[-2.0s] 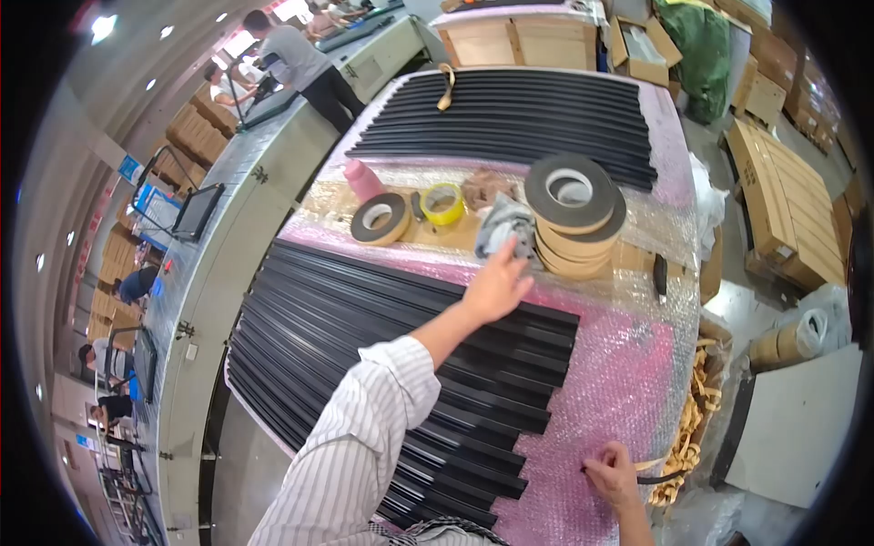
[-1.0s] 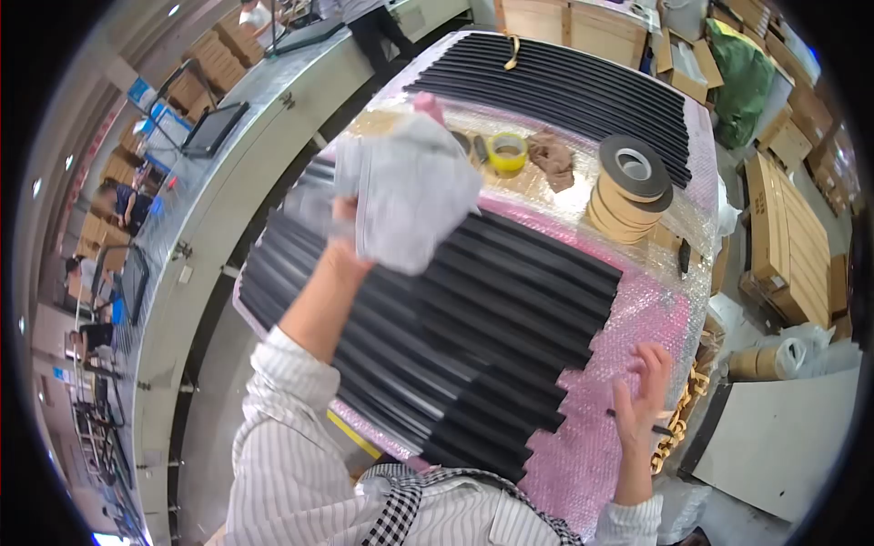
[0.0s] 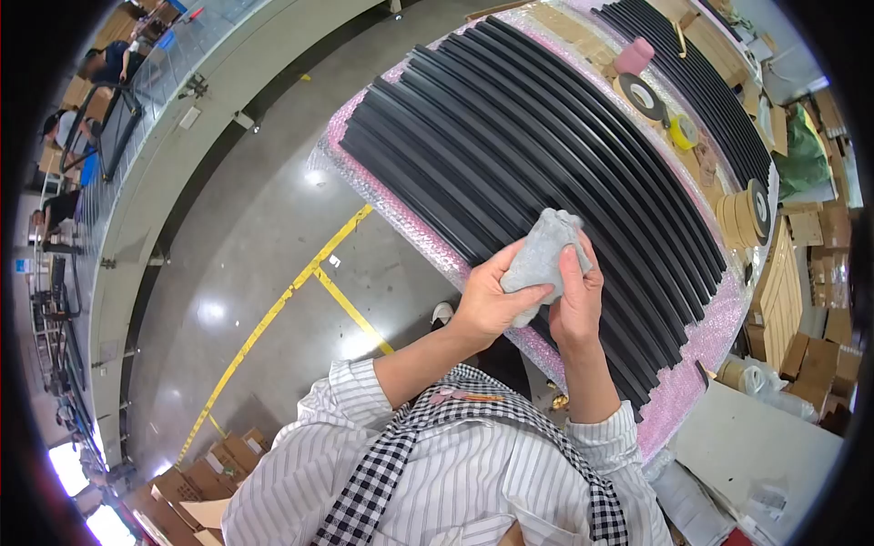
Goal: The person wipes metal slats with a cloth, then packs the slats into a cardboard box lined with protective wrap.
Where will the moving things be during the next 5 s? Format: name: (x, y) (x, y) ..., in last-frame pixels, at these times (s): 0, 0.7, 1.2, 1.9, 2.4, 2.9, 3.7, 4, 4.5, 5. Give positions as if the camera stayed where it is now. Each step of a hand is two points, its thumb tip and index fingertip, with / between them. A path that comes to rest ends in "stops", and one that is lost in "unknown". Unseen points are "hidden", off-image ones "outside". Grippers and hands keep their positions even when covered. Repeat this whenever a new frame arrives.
grey cleaning cloth: (544, 257) (465, 227) (381, 158) (358, 60) (424, 127) (354, 43) (403, 74) (368, 53) (482, 76) (399, 40)
left hand: (557, 301)/(546, 247) (530, 304)/(530, 261) (525, 297)/(535, 239) (530, 272)/(541, 215) (515, 230)/(540, 179) (513, 233)/(536, 189) (521, 178)/(541, 138) (527, 188)/(541, 161) (546, 150)/(556, 118) (546, 138)/(555, 112)
right hand: (557, 253)/(553, 241) (481, 237)/(470, 234) (390, 164)/(385, 165) (369, 72)/(355, 67) (444, 142)/(431, 140) (359, 48)/(346, 45) (421, 90)/(406, 85) (376, 63)/(364, 60) (501, 101)/(487, 90) (408, 50)/(395, 44)

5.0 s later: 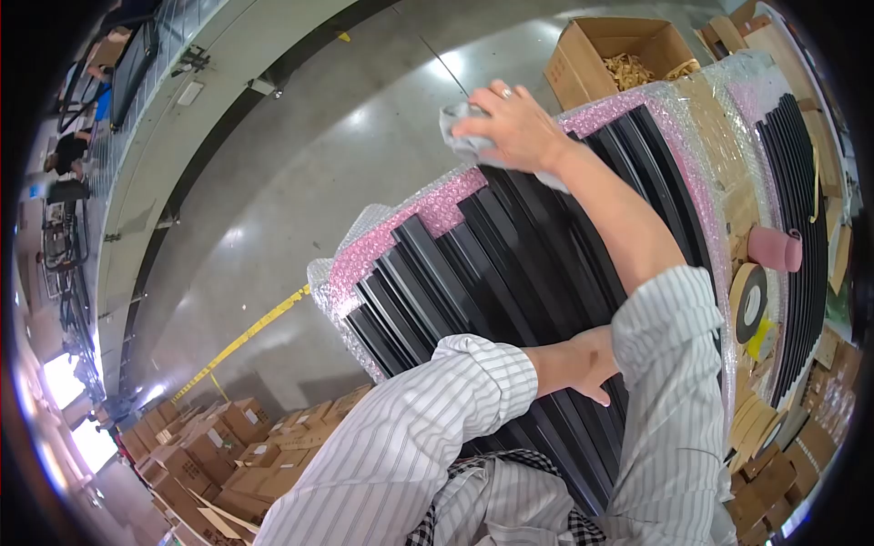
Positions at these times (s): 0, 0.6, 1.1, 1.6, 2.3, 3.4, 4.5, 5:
grey cleaning cloth: (467, 134) (647, 297) (529, 110) (715, 249) (634, 74) (733, 307) (497, 478) (516, 469)
left hand: (612, 409)/(648, 354) (630, 384)/(656, 331) (645, 378)/(677, 334) (680, 365)/(720, 318) (685, 338)/(717, 309) (702, 367)/(731, 326) (450, 446)/(467, 432) (467, 376)/(493, 354)
right hand: (479, 147)/(458, 135) (651, 319)/(645, 304) (536, 124)/(522, 106) (710, 271)/(710, 252) (622, 85)/(625, 64) (771, 275)/(769, 243) (485, 472)/(505, 475) (503, 474)/(515, 470)

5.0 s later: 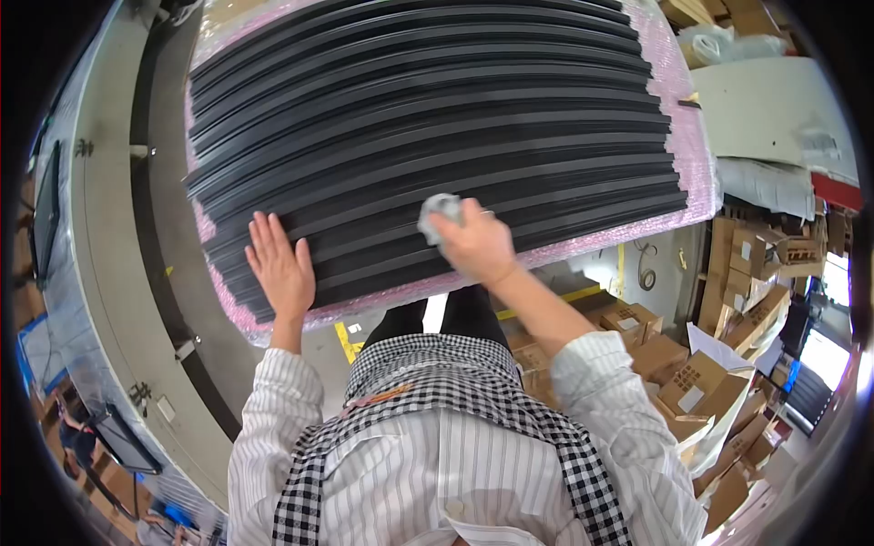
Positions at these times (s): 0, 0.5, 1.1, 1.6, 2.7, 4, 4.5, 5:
grey cleaning cloth: (440, 217) (677, 188) (350, 173) (416, 160) (458, 84) (668, 110) (375, 38) (346, 71)
left hand: (299, 241)/(272, 214) (301, 237)/(276, 208) (262, 217)/(230, 195) (259, 201)/(234, 181) (236, 177)/(208, 159) unknown
right hand: (448, 235)/(435, 218) (675, 186)/(678, 168) (362, 206)/(352, 174) (428, 177)/(405, 152) (459, 100)/(451, 63) (665, 114)/(662, 92) (383, 55)/(369, 18) (355, 89)/(337, 66)

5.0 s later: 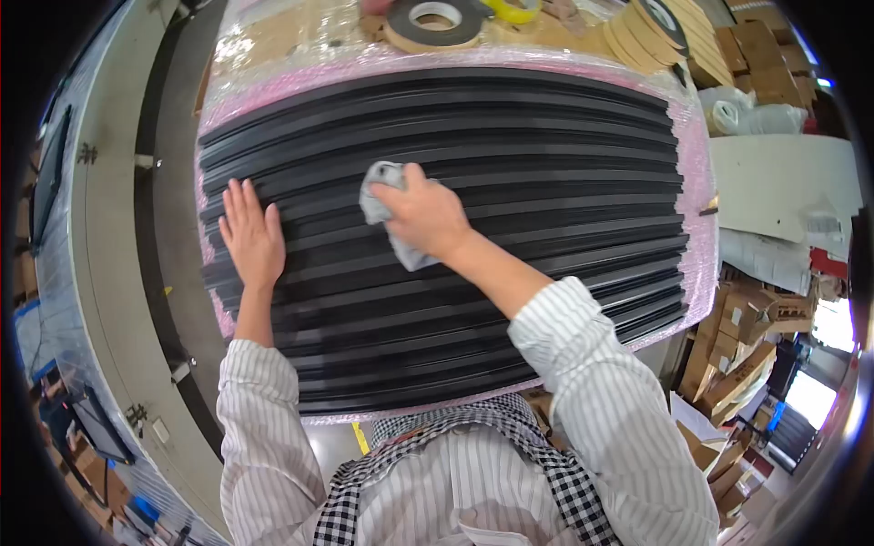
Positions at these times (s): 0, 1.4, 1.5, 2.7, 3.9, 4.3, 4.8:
grey cleaning cloth: (385, 198) (286, 149) (296, 157) (693, 162) (508, 99) (671, 136) (352, 98)
left hand: (269, 208)/(245, 181) (266, 155)/(238, 131) (275, 163)/(250, 138) unknown
right hand: (394, 220)/(375, 191) (296, 157)/(285, 142) (300, 167)/(288, 152) (697, 158)/(701, 140) (512, 93)/(506, 71) (665, 118)/(669, 107) (371, 87)/(365, 72)

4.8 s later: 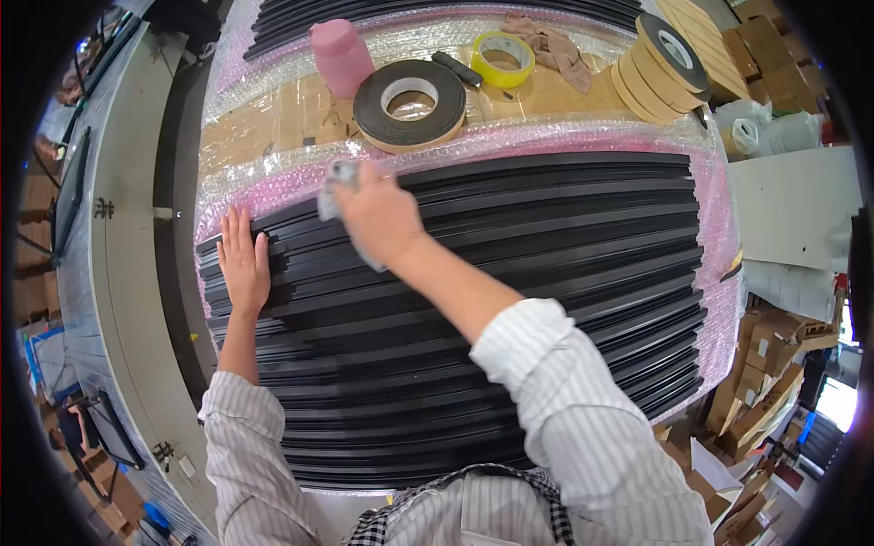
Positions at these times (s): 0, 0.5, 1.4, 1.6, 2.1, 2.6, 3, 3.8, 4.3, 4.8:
grey cleaning cloth: (340, 191) (667, 170) (586, 82) stops
left hand: (259, 237)/(242, 210) (257, 237)/(242, 208) (264, 244)/(238, 223) outside unknown
right hand: (342, 207)/(333, 190) (668, 172)/(670, 150) unknown

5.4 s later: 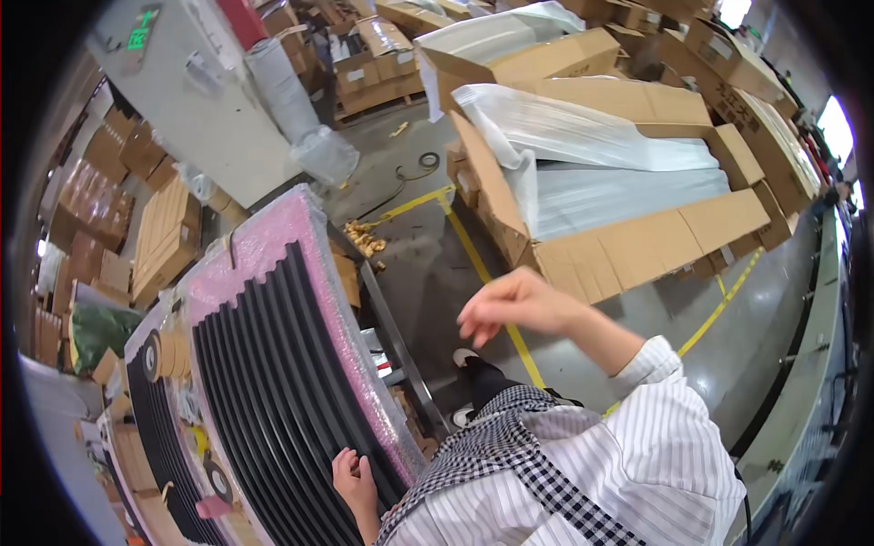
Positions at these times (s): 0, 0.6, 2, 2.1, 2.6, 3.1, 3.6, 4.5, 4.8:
white protective wrap sheet: (574, 134) (574, 134) (606, 111) (602, 112) (574, 110) (566, 110) stops
bunch of black metal slats: (341, 430) (341, 430) (341, 430) (341, 430) (341, 430) (341, 430) (341, 430) (380, 449) (369, 448)
left hand: (360, 459)/(353, 453) (460, 244)/(451, 228) (450, 111)/(445, 106) (454, 107)/(451, 100) (490, 104)/(478, 86) (357, 427)/(328, 431) (363, 466)/(337, 471) (372, 464)/(369, 460) (369, 463)/(364, 453)
right hand: (477, 311)/(466, 321) (670, 171)/(670, 165) (676, 84)/(677, 80) (663, 89)/(664, 82) (655, 87)/(652, 70) (605, 56)/(593, 41) (402, 450)/(393, 434) (388, 450)/(397, 440) (379, 454)/(392, 442)

